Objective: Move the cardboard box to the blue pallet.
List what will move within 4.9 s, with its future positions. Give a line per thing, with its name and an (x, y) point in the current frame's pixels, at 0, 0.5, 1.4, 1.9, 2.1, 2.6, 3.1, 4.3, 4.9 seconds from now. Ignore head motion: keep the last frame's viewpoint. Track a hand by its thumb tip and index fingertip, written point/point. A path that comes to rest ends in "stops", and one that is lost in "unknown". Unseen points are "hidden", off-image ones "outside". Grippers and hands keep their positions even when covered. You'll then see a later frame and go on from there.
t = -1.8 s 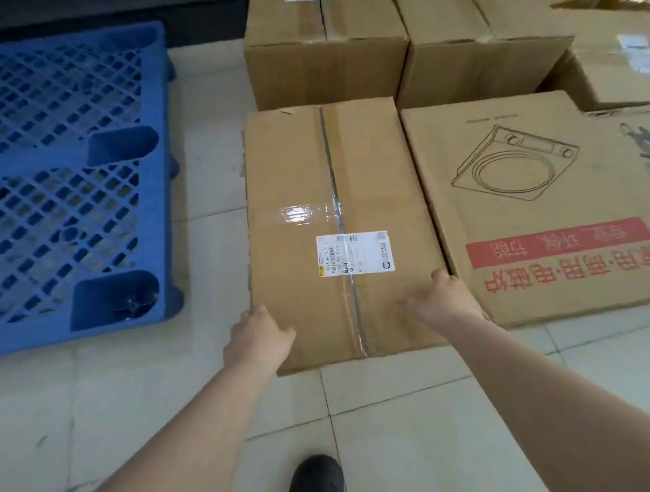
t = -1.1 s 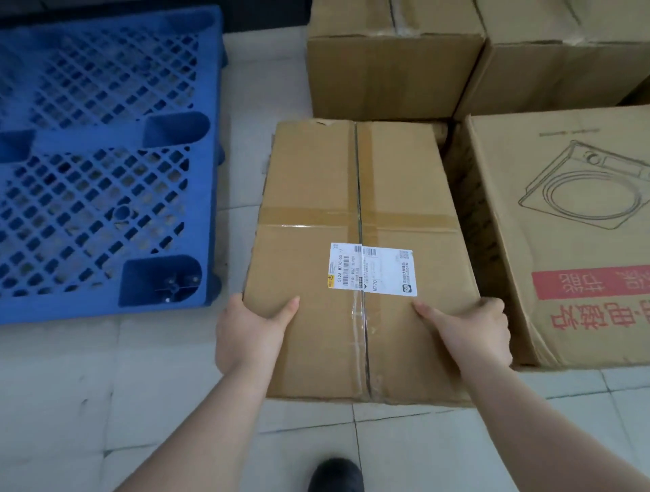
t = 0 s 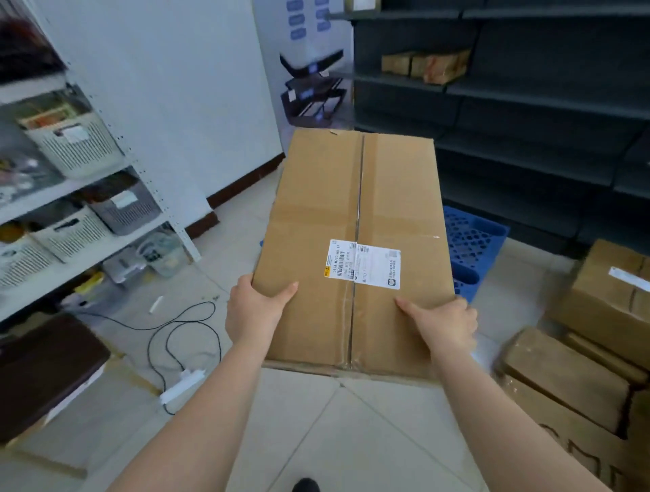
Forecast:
long taped cardboard box with white label: (357, 249) (278, 209) (294, 180) (309, 207) (307, 221) (308, 222) (311, 225) (316, 215) (316, 215)
left hand: (296, 280)/(261, 279) (223, 217)/(203, 222) (267, 171)/(258, 173) (285, 204)/(278, 204) (281, 224)/(275, 222) (278, 227)/(275, 223) (278, 232)/(277, 225) (336, 152)/(340, 154) (458, 242)/(464, 243)
right hand: (397, 295)/(452, 301) (292, 228)/(335, 236) (295, 183)/(316, 195) (307, 213)/(324, 222) (303, 232)/(318, 241) (300, 237)/(317, 243) (304, 241)/(319, 247) (340, 160)/(355, 165) (469, 261)/(497, 278)

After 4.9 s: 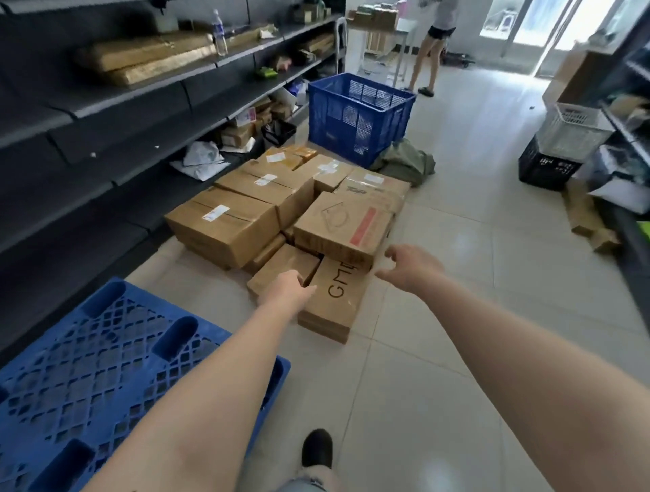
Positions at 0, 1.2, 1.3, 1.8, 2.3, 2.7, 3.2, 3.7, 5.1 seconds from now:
induction cooker box with red stripe: (343, 225) (343, 225) (343, 225) (346, 222) (344, 229) (336, 199) (369, 235) (360, 415) outside
left hand: (314, 283)/(301, 281) (369, 181)/(362, 187) (366, 182)/(356, 189) (349, 225)/(339, 234) (341, 230)/(335, 247) (348, 198)/(347, 218) (431, 231)/(450, 292) (454, 458)/outside outside
right hand: (373, 267)/(382, 251) (399, 158)/(399, 156) (391, 160)/(391, 158) (362, 203)/(360, 197) (357, 209)/(359, 204) (349, 170)/(343, 167) (371, 188)/(341, 185) (338, 336)/(294, 314) outside/(123, 435)

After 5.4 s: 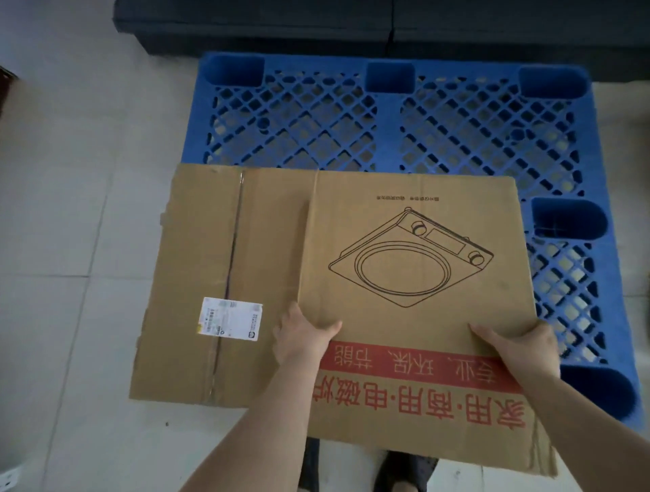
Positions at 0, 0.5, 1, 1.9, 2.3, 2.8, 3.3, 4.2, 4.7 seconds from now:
induction cooker box with red stripe: (416, 309) (391, 305) (389, 308) (431, 286) stops
left hand: (340, 318)/(290, 299) (325, 339)/(293, 316) (325, 346)/(294, 325) unknown
right hand: (465, 324)/(522, 326) (432, 343)/(485, 327) (432, 345)/(480, 322) unknown

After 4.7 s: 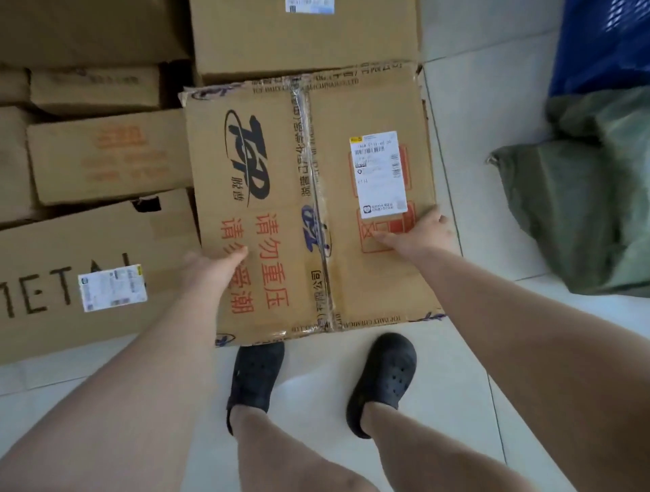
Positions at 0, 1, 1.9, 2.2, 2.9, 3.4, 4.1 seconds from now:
cardboard box with TOP logo: (315, 208) hidden hidden hidden hidden outside outside

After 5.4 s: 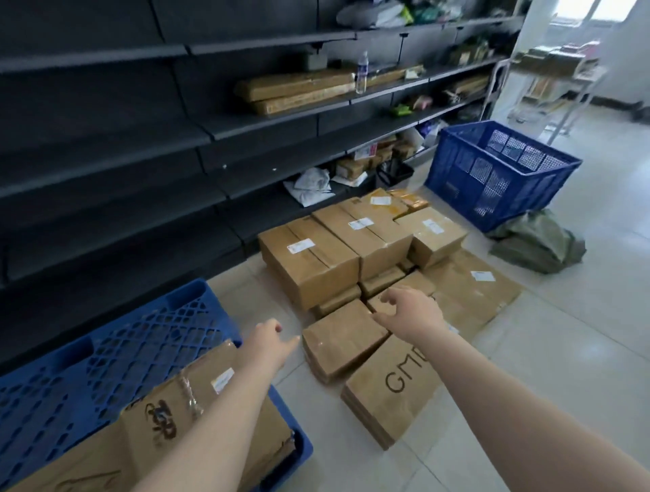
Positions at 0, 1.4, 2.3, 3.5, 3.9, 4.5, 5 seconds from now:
small cardboard box with CHANDO tape: (432, 233) (432, 233) (432, 233) (431, 229) (440, 225) (513, 169) (623, 195)
left hand: (298, 330)/(278, 325) (552, 203)/(530, 201) (528, 167)/(514, 172) (428, 236)/(415, 241) (436, 232)/(424, 240) (524, 174)/(517, 186) outside
right hand: (371, 310)/(378, 295) (623, 191)/(624, 187) (557, 154)/(548, 149) (443, 225)/(444, 219) (452, 220)/(455, 217) (524, 162)/(515, 159) (612, 177)/(569, 172)

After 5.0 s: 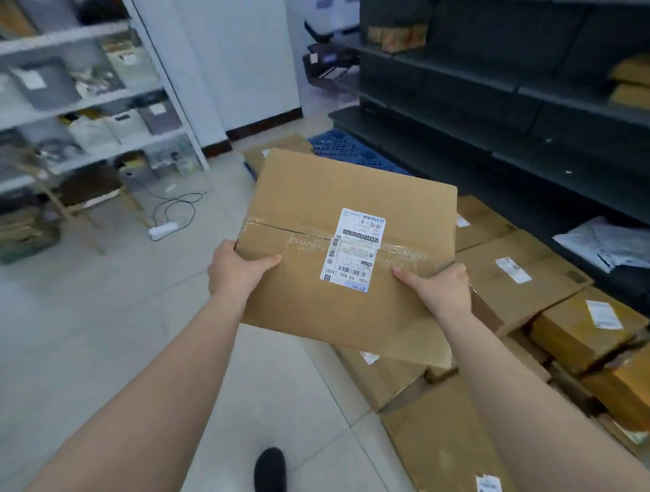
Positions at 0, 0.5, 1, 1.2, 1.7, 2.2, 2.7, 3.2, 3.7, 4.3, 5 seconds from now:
small cardboard box with CHANDO tape: (347, 254) (196, 209) (190, 154) (195, 137) (225, 116) (273, 111) (310, 102) (349, 124) (366, 156) (356, 177) (343, 139)
left hand: (279, 253)/(247, 247) (129, 214)/(108, 214) (143, 154)/(124, 155) (152, 138)/(135, 139) (195, 112)/(186, 115) (249, 106)/(243, 108) (293, 95)/(288, 98) (334, 118)/(328, 117) (351, 151)/(346, 150) (337, 175)/(336, 170) (332, 139)/(336, 138)
right hand: (394, 268)/(445, 269) (223, 215)/(273, 215) (211, 154)/(248, 156) (214, 135)/(246, 139) (236, 114)/(262, 121) (281, 109)/(304, 117) (314, 104)/(333, 112) (352, 131)/(367, 138) (369, 163)/(384, 169) (358, 185)/(373, 191) (348, 150)/(353, 152)

